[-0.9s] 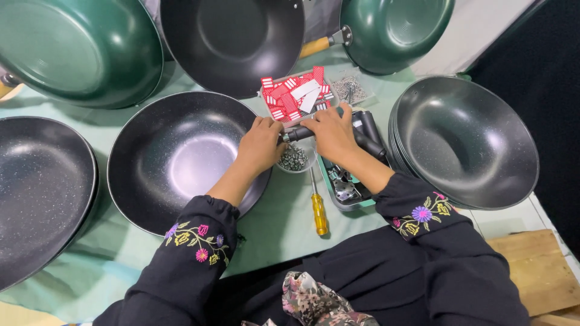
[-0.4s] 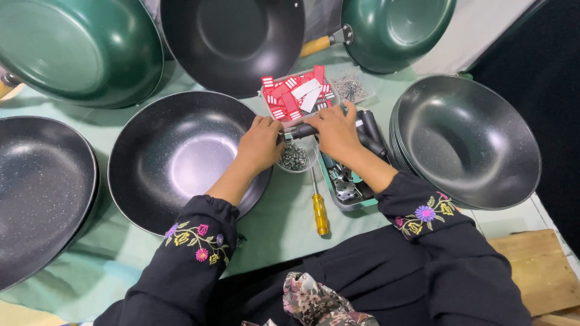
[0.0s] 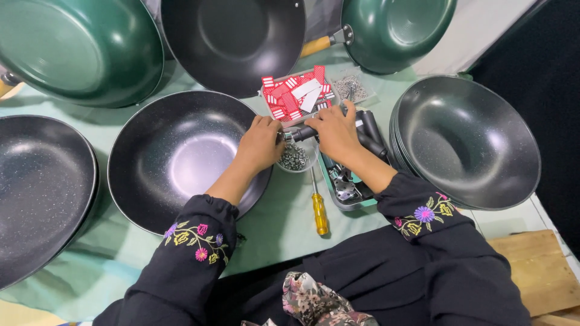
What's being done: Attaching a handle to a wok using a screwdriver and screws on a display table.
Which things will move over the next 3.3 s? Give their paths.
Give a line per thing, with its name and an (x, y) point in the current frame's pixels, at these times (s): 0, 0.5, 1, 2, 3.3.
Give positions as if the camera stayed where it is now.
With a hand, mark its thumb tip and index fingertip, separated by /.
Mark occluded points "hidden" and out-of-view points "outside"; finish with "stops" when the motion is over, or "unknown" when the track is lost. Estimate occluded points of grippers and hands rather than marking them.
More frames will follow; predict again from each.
right hand: (324, 136)/(309, 125) (324, 135)/(311, 124) (310, 137)/(298, 126) (320, 134)/(306, 123) (349, 109)/(339, 97)

